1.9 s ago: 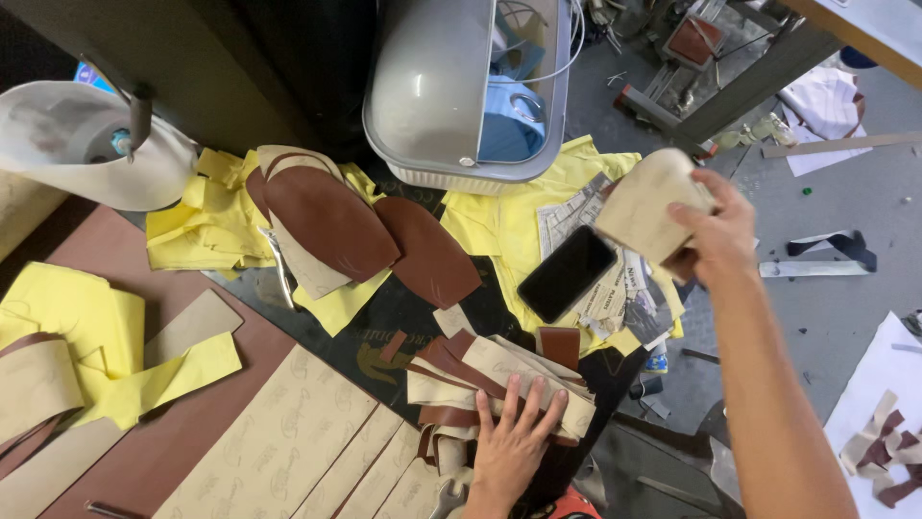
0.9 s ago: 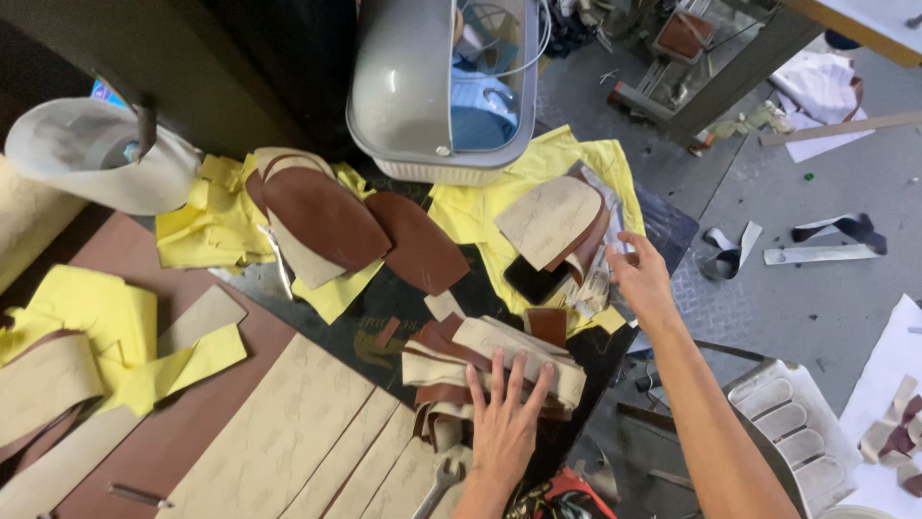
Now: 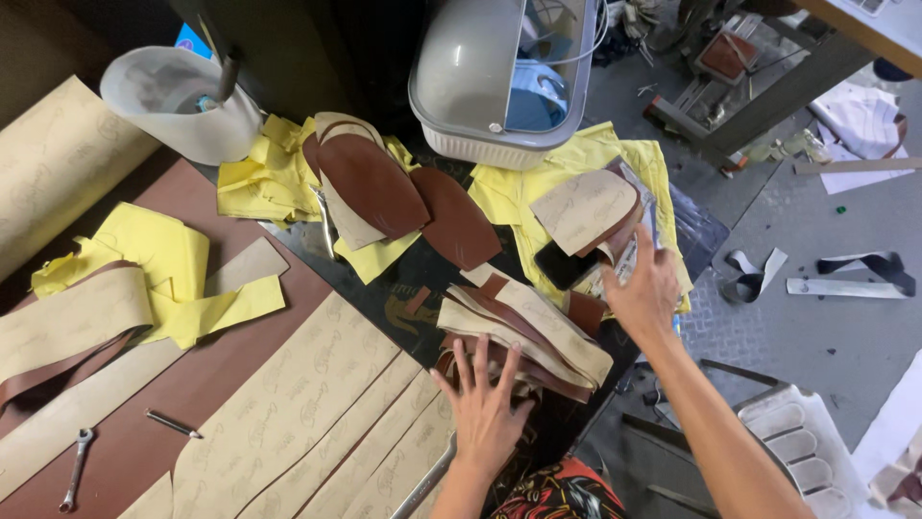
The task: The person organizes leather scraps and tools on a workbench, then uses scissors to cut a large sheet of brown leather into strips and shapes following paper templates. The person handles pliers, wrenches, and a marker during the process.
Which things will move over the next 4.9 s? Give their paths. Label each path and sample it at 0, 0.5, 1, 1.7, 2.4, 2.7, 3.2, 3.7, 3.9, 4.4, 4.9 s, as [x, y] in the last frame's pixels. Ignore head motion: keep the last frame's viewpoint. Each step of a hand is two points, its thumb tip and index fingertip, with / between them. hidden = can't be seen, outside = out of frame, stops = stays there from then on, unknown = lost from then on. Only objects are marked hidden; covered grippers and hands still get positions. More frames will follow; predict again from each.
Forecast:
folded wide brown leather strip: hidden [689, 259] [523, 190] [448, 207] [587, 195] [666, 126] [600, 178] stops
bundle of brown and beige leather strips: [521, 340] [521, 340] [521, 340] [521, 340] [521, 340] [521, 340] [521, 294] [524, 277] [540, 255] stops
left hand: [531, 407]/[516, 345] [503, 406]/[478, 343] [478, 394]/[444, 351] [455, 417]/[421, 379] [450, 407]/[421, 367] [513, 378]/[488, 329] [519, 345]/[532, 305] [382, 406]/[362, 371] outside outside outside
right hand: [606, 268]/[641, 228] [715, 217]/[712, 210] [549, 175]/[533, 155] [481, 238]/[498, 201] [600, 147]/[603, 144] [712, 111]/[714, 110] [553, 342]/[553, 300] [516, 357]/[503, 304] [485, 385]/[472, 357] [423, 442]/[416, 429] [455, 409]/[427, 396]

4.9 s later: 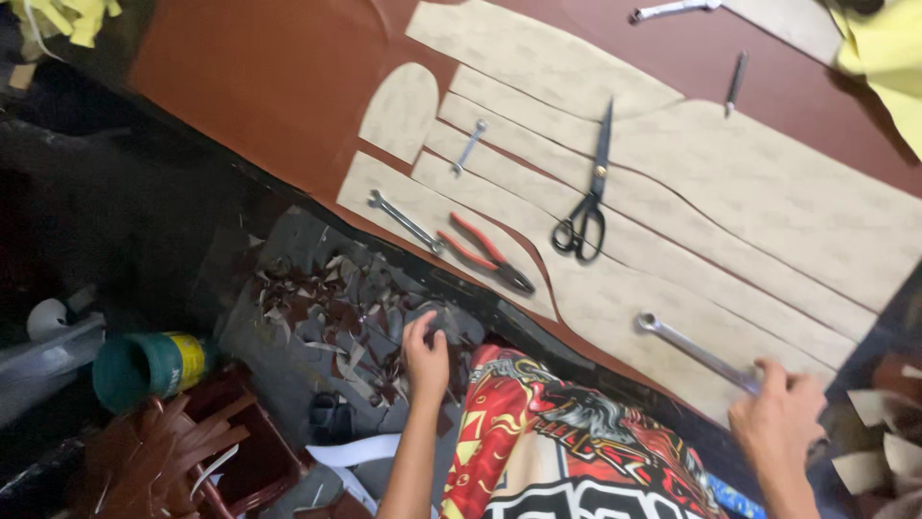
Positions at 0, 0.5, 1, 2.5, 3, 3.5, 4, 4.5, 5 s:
left hand: [439, 332]/[433, 314] [406, 228]/[410, 212] [352, 201]/[357, 186] [562, 306]/[598, 298] [573, 331]/[619, 334] [613, 303]/[649, 278] [656, 253]/[686, 213] [689, 213]/[707, 168] [536, 87]/[541, 51]
right hand: [750, 399]/[757, 364] [713, 380]/[721, 361] [503, 303]/[508, 290] [688, 395]/[723, 394] [742, 415]/[802, 428] [791, 398]/[832, 395] [776, 329]/[817, 311] [797, 263]/[871, 242] [800, 237]/[857, 217]

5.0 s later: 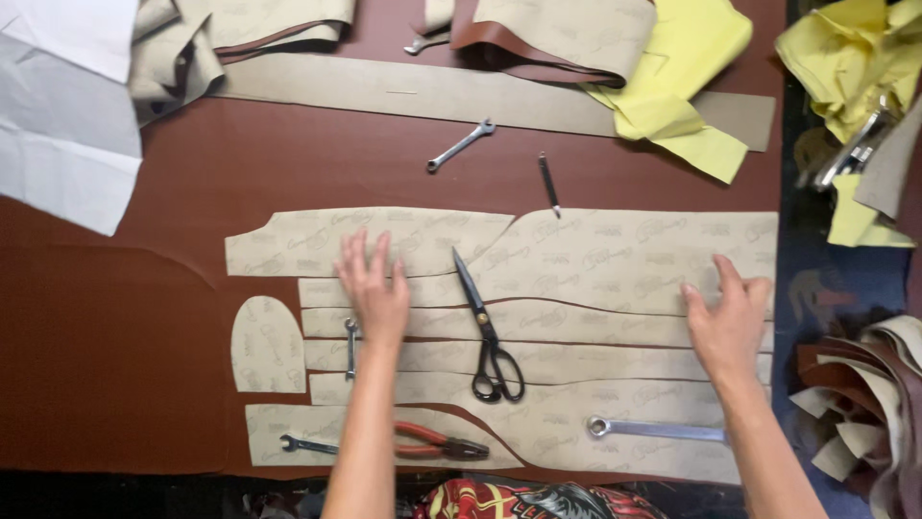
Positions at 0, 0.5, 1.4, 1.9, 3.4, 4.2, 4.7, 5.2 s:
folded stack of beige-backed leather panels: [555, 39] [555, 39] [555, 39] [559, 34] [455, 159] [455, 202] [458, 207] [464, 144]
left hand: [400, 262]/[388, 233] [405, 257]/[373, 224] [388, 236]/[365, 209] [387, 206]/[361, 182] [456, 211]/[452, 182] [487, 268]/[494, 234] [472, 232]/[489, 222] [443, 89]/[451, 58]
right hand: [683, 292]/[714, 258] [509, 224]/[518, 210] [625, 123]/[674, 80] [634, 25]/[670, 18] [511, 192]/[507, 150] [528, 227]/[534, 209] [522, 244]/[517, 221] [482, 111]/[481, 80]

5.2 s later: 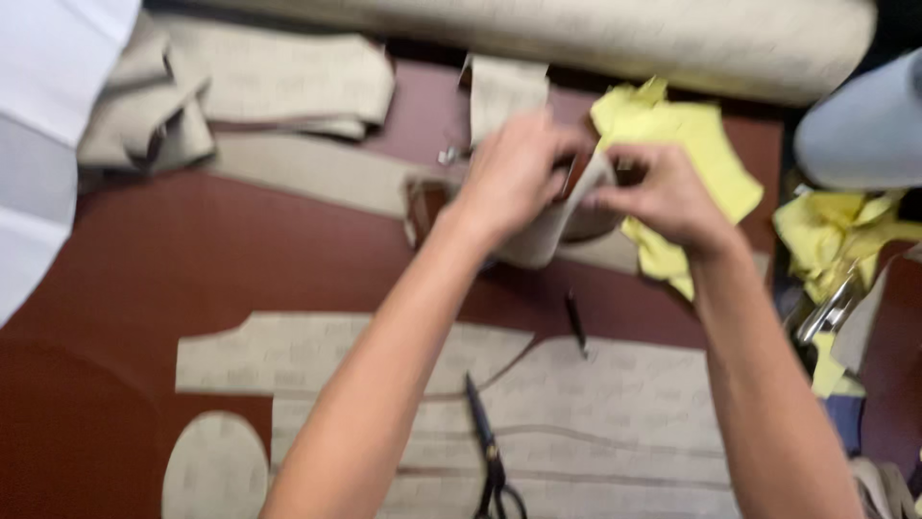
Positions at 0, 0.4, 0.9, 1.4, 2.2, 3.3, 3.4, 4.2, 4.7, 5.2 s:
folded stack of beige-backed leather panels: [526, 223] [544, 190] [521, 183] stops
white marker: hidden [519, 110] [478, 380] outside outside outside outside outside outside hidden
left hand: [565, 177]/[586, 150] [515, 107]/[496, 119] outside outside outside outside outside outside outside outside
right hand: [587, 203]/[588, 172] [597, 183]/[606, 138] outside/[456, 507] outside outside outside outside unknown

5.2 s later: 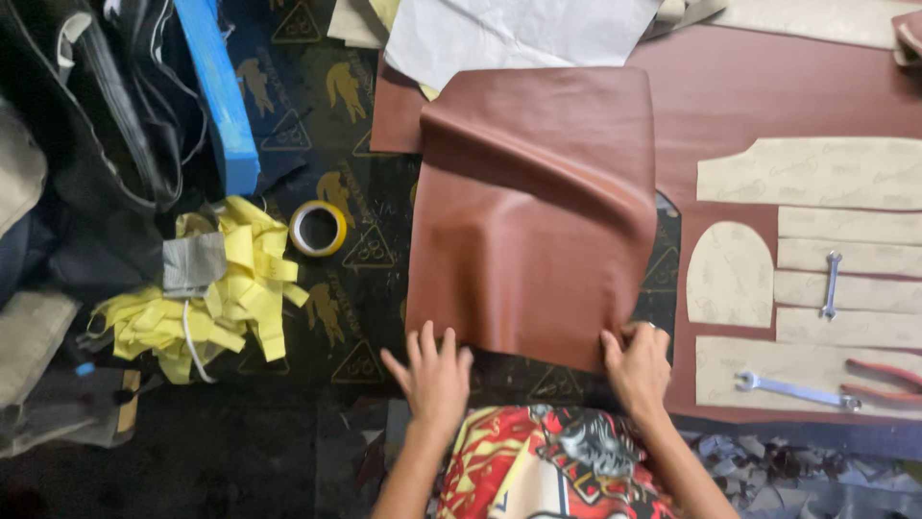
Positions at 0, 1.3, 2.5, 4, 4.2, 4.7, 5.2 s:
white marker: hidden [506, 339] [514, 351] [652, 362] [646, 356] hidden hidden
large cut brown leather panel: [533, 213] [500, 246] [500, 246] [523, 255] [511, 290] [510, 285] [579, 317]
left hand: [465, 346]/[446, 326] [501, 368]/[509, 312] [496, 371]/[503, 314] [523, 233]/[516, 231] [484, 211]/[488, 185] [475, 316]/[504, 305] [533, 321]/[555, 315]
right hand: [609, 331]/[630, 331] [530, 346]/[529, 343] [528, 366]/[531, 366] [607, 373]/[604, 361] [605, 360]/[600, 351] [513, 372]/[566, 289] [497, 303]/[488, 275]

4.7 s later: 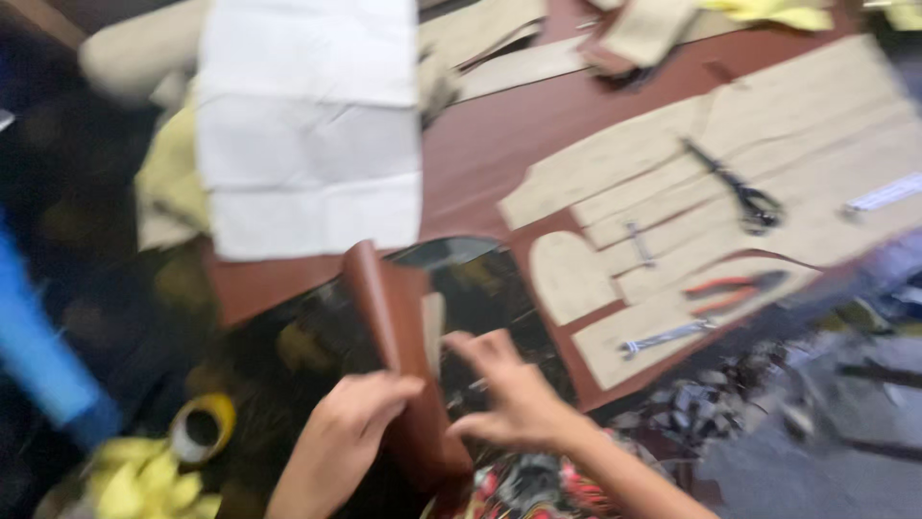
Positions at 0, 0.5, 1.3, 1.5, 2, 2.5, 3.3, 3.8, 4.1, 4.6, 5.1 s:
white marker: hidden hidden hidden hidden hidden [884, 120] [782, 98] stops
large cut brown leather panel: [408, 368] [477, 356] [575, 339] [861, 243] outside outside hidden hidden hidden hidden hidden
left hand: [399, 411]/[416, 387] [472, 379]/[486, 363] [491, 317]/[496, 304] [536, 267]/[540, 254] [656, 239]/[663, 225] [781, 242]/[774, 236] [598, 313]/[577, 310] [595, 321]/[573, 320] [632, 297]/[618, 287] [737, 197]/[715, 181] [702, 219]/[687, 211]
right hand: [458, 434]/[454, 342] [427, 387]/[406, 370] [674, 331]/[653, 304] [905, 231]/[892, 202] outside [834, 149]/[826, 152] [746, 145]/[735, 134] [780, 180]/[776, 173] [818, 148]/[813, 140] [742, 170]/[738, 159] [708, 166]/[710, 145]

